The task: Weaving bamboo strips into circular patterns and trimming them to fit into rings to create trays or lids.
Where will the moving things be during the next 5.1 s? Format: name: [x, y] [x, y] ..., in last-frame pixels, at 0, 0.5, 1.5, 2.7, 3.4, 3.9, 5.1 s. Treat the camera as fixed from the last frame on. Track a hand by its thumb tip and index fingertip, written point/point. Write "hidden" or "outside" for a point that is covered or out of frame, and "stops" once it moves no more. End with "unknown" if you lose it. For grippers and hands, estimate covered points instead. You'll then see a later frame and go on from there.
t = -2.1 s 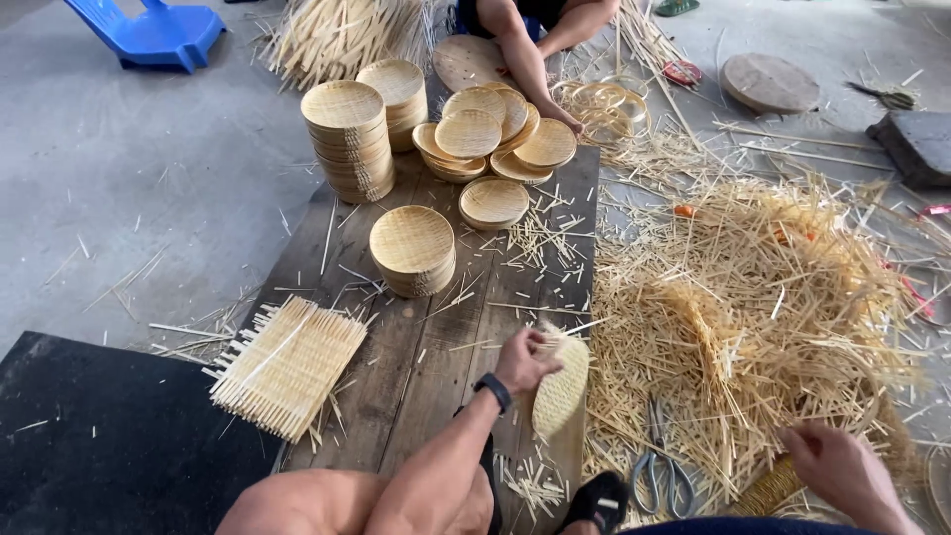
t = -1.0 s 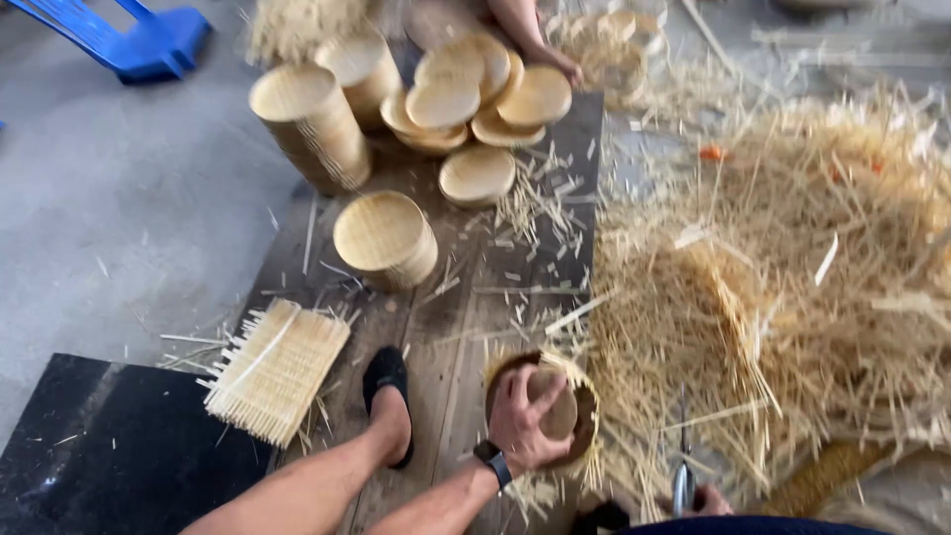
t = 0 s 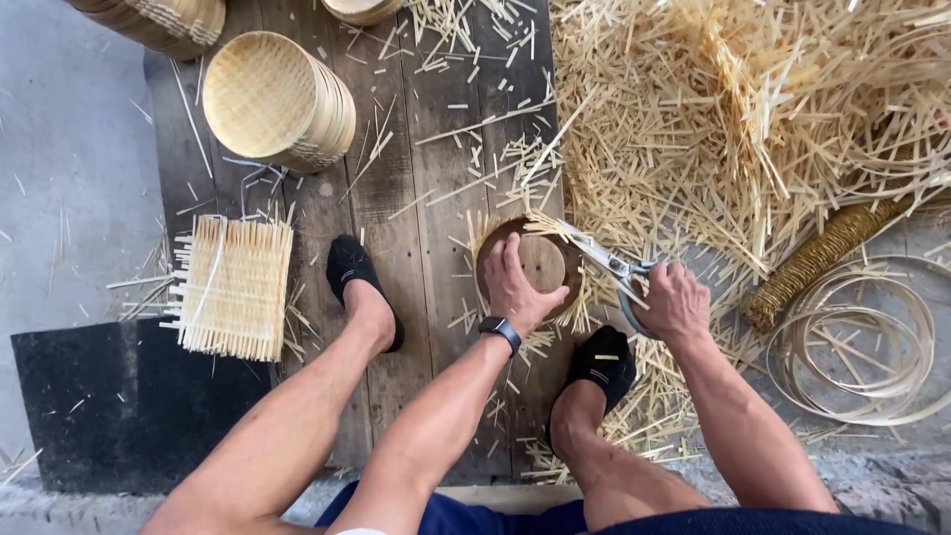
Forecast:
round woven bamboo tray: [528, 269] [530, 280] [529, 284] [528, 287] [529, 288] [530, 291] [540, 299]
round wooden mold with knob: [529, 269] [530, 280] [530, 286] [528, 287] [530, 288] [531, 291] [541, 300]
large metal scissors: [620, 270] [615, 270] [614, 278] [617, 288] [635, 301] [613, 282] [606, 284]
left hand: [564, 292]/[514, 234] [550, 311]/[532, 239] [543, 328]/[548, 251] [532, 336]/[556, 267] [545, 333]/[548, 260] [515, 326]/[564, 289] [540, 346]/[558, 282]
right hand: [628, 299]/[658, 284] [622, 281]/[656, 264] [634, 290]/[658, 277] [630, 305]/[652, 313] [639, 327]/[666, 331] [633, 294]/[660, 292] [623, 315]/[660, 290]

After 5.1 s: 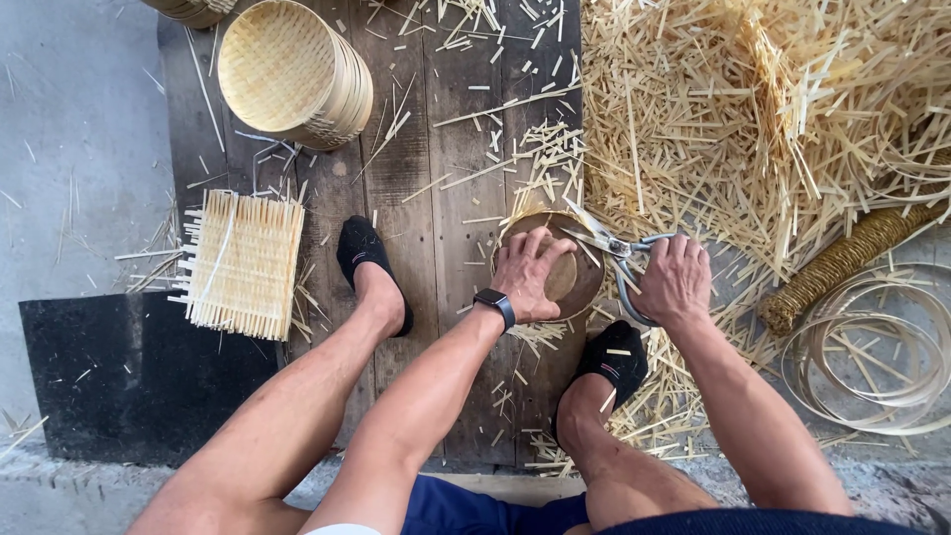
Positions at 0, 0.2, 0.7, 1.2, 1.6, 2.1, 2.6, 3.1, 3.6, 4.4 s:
round woven bamboo tray: [548, 263] [537, 258] [542, 259] [541, 265] [542, 268] [544, 270] [546, 270] [551, 273] [552, 264] [579, 245]
round wooden mold with knob: [548, 265] [537, 258] [542, 259] [542, 265] [543, 268] [544, 270] [546, 274] [551, 275] [554, 259] [590, 277]
large metal scissors: [620, 250] [632, 252] [640, 251] [635, 254] [647, 252] [682, 234] stops
left hand: [546, 311]/[568, 246] [551, 309]/[563, 240] [552, 297]/[558, 230] [565, 297]/[549, 225] [542, 311]/[568, 244] [557, 259]/[544, 213] [564, 223]/[554, 218] [505, 252]/[500, 247] [508, 263]/[510, 261] [558, 261]/[557, 240]
right hand: [631, 280]/[671, 256] [654, 276]/[678, 264] [661, 260]/[680, 263] [651, 263]/[676, 260] [643, 276]/[680, 271] [672, 267]/[700, 269] [589, 255]/[594, 254] [592, 284]/[595, 291] [602, 282]/[591, 286] [562, 276]/[608, 241]

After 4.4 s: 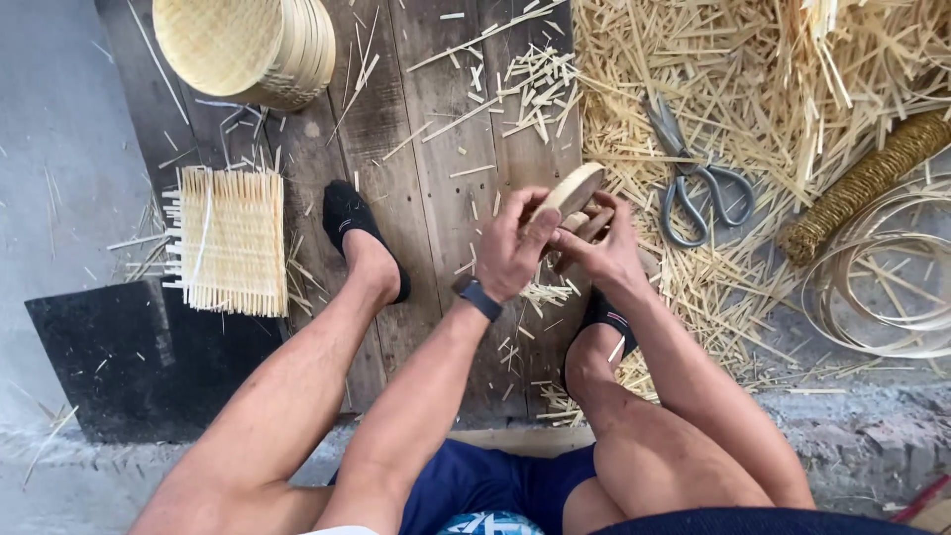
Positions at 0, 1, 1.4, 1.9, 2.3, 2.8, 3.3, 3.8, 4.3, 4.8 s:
round woven bamboo tray: [565, 201] [516, 182] [398, 65] [184, 7] outside stops
round wooden mold with knob: [581, 235] [677, 221] [643, 262] [619, 257] [496, 232] [508, 196] [506, 178] stops
square woven bamboo mat: hidden hidden hidden hidden hidden [207, 221] [242, 221] [244, 212] [246, 211] outside
stack of woven bamboo mats with white strap: [229, 241] [229, 241] [229, 241] [229, 241] [229, 241] [229, 241] [246, 236] [247, 228] [248, 230] [258, 219]
left hand: [545, 220]/[545, 197] [467, 227]/[458, 192] [396, 153]/[408, 139] [258, 88]/[257, 64] [490, 185]/[490, 178] [283, 224]/[211, 204] [273, 251]/[256, 228] [296, 245]/[234, 218] [262, 242]/[243, 220] outside
right hand: [553, 236]/[602, 194] [699, 226]/[689, 240] [695, 250]/[677, 234] [677, 242]/[672, 216] [601, 188]/[569, 182] [563, 216]/[566, 222] [590, 190]/[584, 196] [592, 182]/[587, 187] [585, 188]/[582, 189] [612, 171]/[596, 179]

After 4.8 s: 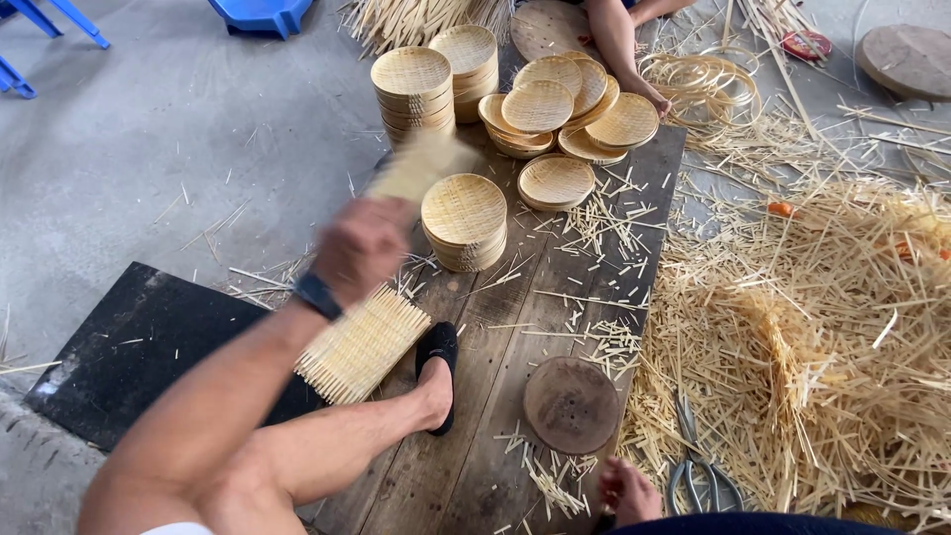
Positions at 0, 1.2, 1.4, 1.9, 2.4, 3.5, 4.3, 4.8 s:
square woven bamboo mat: [416, 171] [579, 440] [587, 434] [584, 430] [569, 429] [583, 455] stops
thin bamboo ring: hidden hidden hidden hidden outside [673, 458] [632, 435] [609, 447]
left hand: [398, 230]/[408, 214] [537, 405]/[530, 397] [543, 404]/[524, 382] [558, 469]/[555, 471] [553, 480]/[551, 490] [666, 438]/[669, 466] [585, 384]/[600, 410] [556, 357]/[548, 380]
right hand: [623, 464]/[607, 466] [623, 446]/[630, 447] [622, 445]/[634, 450] [627, 443]/[640, 445] outside [679, 461]/[685, 449] [664, 421]/[662, 422] [703, 421]/[673, 428]

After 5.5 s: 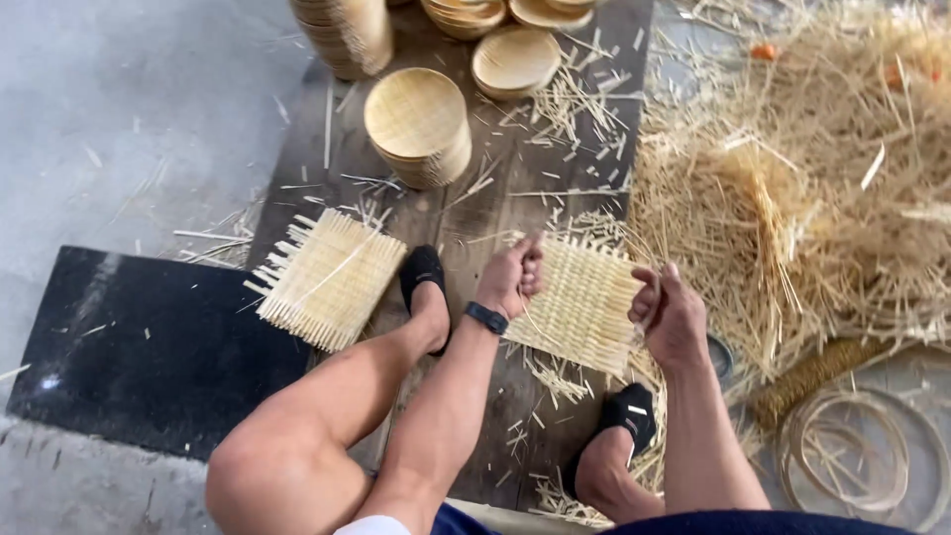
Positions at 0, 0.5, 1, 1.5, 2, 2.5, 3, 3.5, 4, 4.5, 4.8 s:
square woven bamboo mat: [572, 302] [572, 302] [572, 302] [572, 302] [572, 302] [572, 302] [569, 304] [563, 302] [562, 309] [563, 310] [548, 317]
thin bamboo ring: [591, 320] [568, 322] [561, 332] [553, 296] [557, 299] [545, 303] [561, 315] [562, 317] [562, 322] [559, 325] [546, 338]
left hand: [531, 226]/[530, 250] [535, 248]/[523, 269] [534, 259]/[519, 276] [510, 280]/[507, 269] [507, 296]/[506, 283] [497, 299]/[494, 287] [508, 307]/[507, 297] [555, 274]/[555, 267] [560, 273]/[566, 272] [557, 273]/[560, 276] [554, 281]/[555, 286]
right hand: [667, 260]/[640, 272] [624, 268]/[621, 292] [601, 279]/[606, 303] [601, 308]/[609, 299] [614, 305]/[610, 302] [600, 311]/[598, 308] [609, 318]/[615, 316] [586, 343]/[583, 361] [544, 367]/[537, 382] [555, 348]/[558, 356] [568, 292]/[566, 293]

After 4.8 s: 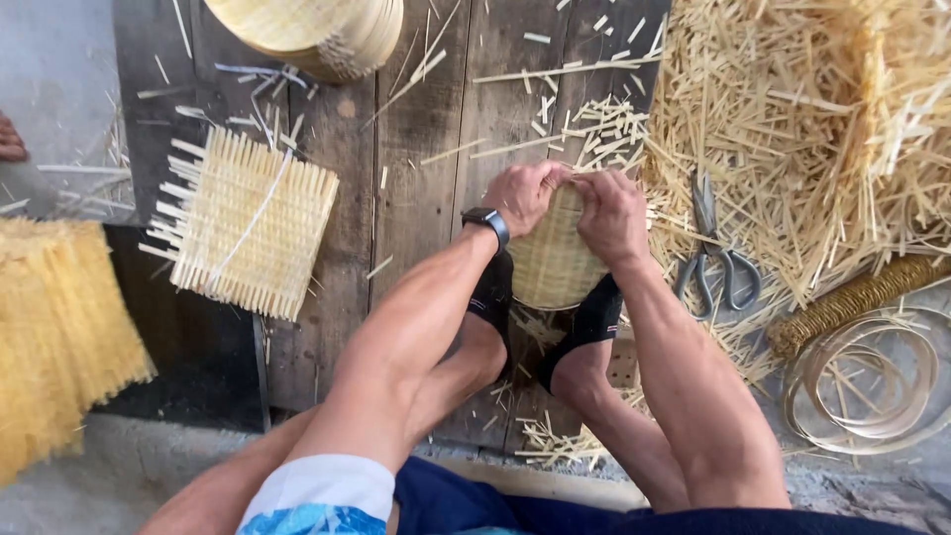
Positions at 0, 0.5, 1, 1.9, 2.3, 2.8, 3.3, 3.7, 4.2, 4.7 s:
round wooden mold with knob: hidden hidden [569, 218] [553, 240] [566, 232] [572, 228] [577, 229] [580, 229] [586, 237] [576, 236]
large metal scissors: [710, 247] [710, 247] [710, 247] [674, 268] [683, 245] [683, 234] [677, 236] [691, 234] [680, 232] [668, 229]
square woven bamboo mat: [556, 242] [567, 222] [573, 227] [560, 246] [575, 238] [582, 229] [586, 228] [591, 228] [597, 236] [587, 235]
thin bamboo ring: [556, 244] [570, 220] [567, 220] [553, 241] [566, 234] [572, 229] [577, 230] [580, 231] [586, 238] [576, 237]
left hand: [565, 168]/[566, 173] [589, 187]/[563, 167] [545, 270]/[571, 259] [576, 289]/[583, 206] [580, 264]/[576, 188] [600, 263]/[582, 184] [609, 258]/[578, 186] [598, 262]/[593, 187] [603, 270]/[588, 188] [568, 284]/[607, 211]
right hand: [583, 182]/[581, 183] [704, 193]/[699, 204] [729, 290]/[737, 290] [661, 278]/[701, 260] [666, 260]/[706, 253] [666, 251]/[715, 235] [663, 260]/[709, 249] [673, 259]/[720, 245] [664, 256]/[709, 237] [669, 258]/[700, 239]

